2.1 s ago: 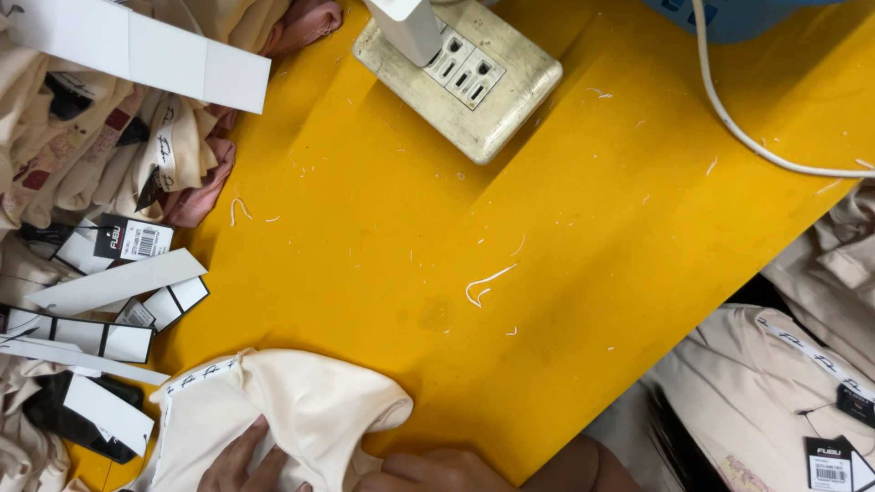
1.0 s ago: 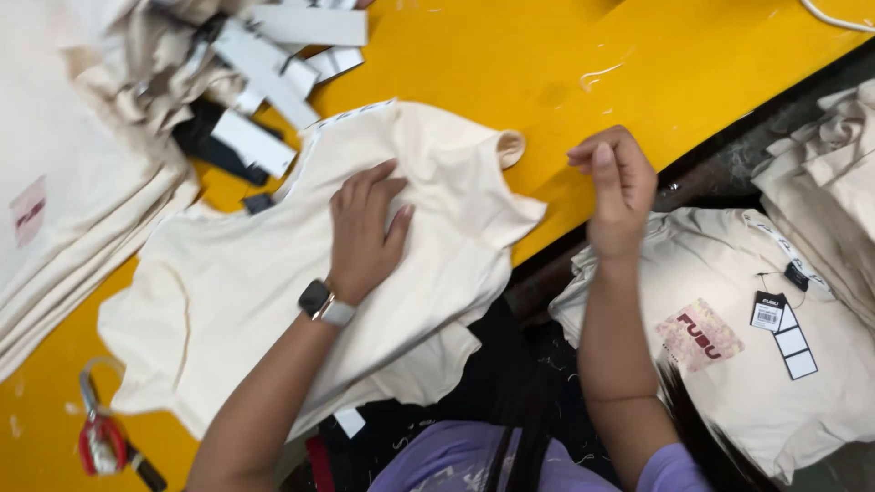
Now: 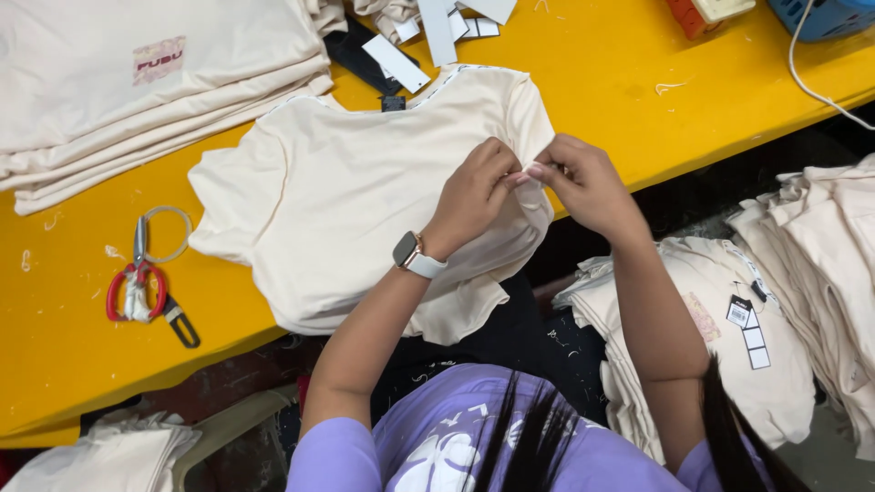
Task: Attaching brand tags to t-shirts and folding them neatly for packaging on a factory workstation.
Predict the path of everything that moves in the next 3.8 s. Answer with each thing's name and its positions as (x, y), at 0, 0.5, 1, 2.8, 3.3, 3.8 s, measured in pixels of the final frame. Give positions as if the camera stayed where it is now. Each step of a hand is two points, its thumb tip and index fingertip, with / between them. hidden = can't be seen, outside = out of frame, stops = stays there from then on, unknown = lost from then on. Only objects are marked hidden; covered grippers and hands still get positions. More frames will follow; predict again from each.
cream t-shirt with hang tag: (376, 205) (399, 208) (402, 221) (434, 376) (434, 369) (434, 364)
left hand: (527, 176)/(514, 180) (264, 278)/(247, 295) (266, 286)/(264, 290) (73, 358)/(45, 328) unknown
right hand: (534, 170)/(537, 172) (604, 213)/(584, 217) (574, 213)/(562, 215) (812, 154)/(834, 151) unknown

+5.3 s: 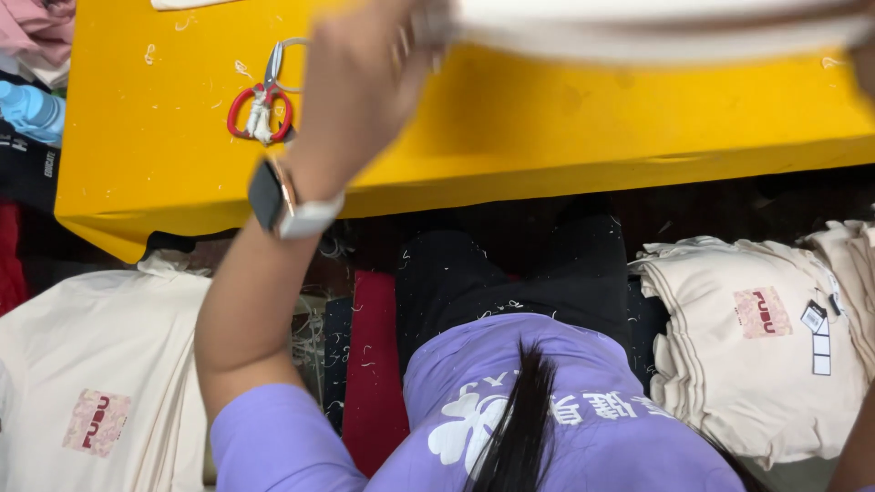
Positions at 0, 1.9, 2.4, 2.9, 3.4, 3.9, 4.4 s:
cream t-shirt with hang tag: hidden (522, 80) (528, 62) (534, 43) (540, 23) outside outside

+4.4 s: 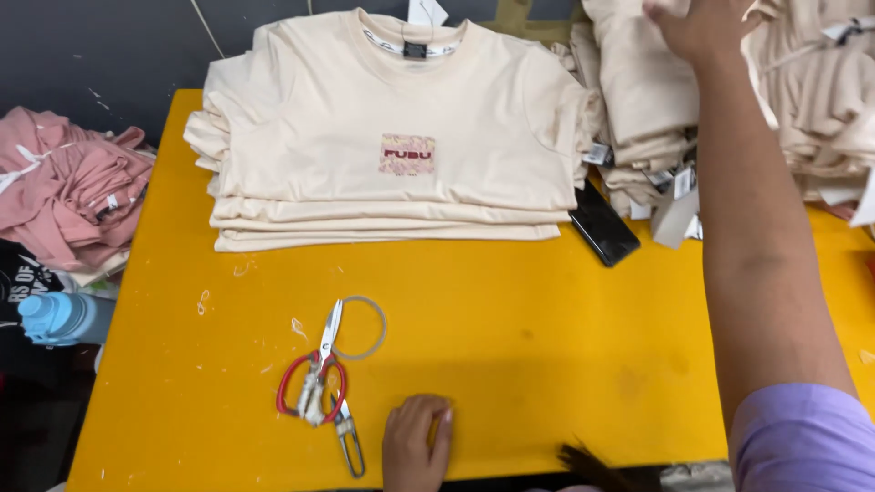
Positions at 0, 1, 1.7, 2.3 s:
cream t-shirt with hang tag: (670, 55) (660, 107) (660, 107) hidden
right hand: (646, 5)/outside (679, 177)/(701, 146) (587, 273)/(625, 235) (728, 276)/(739, 265)

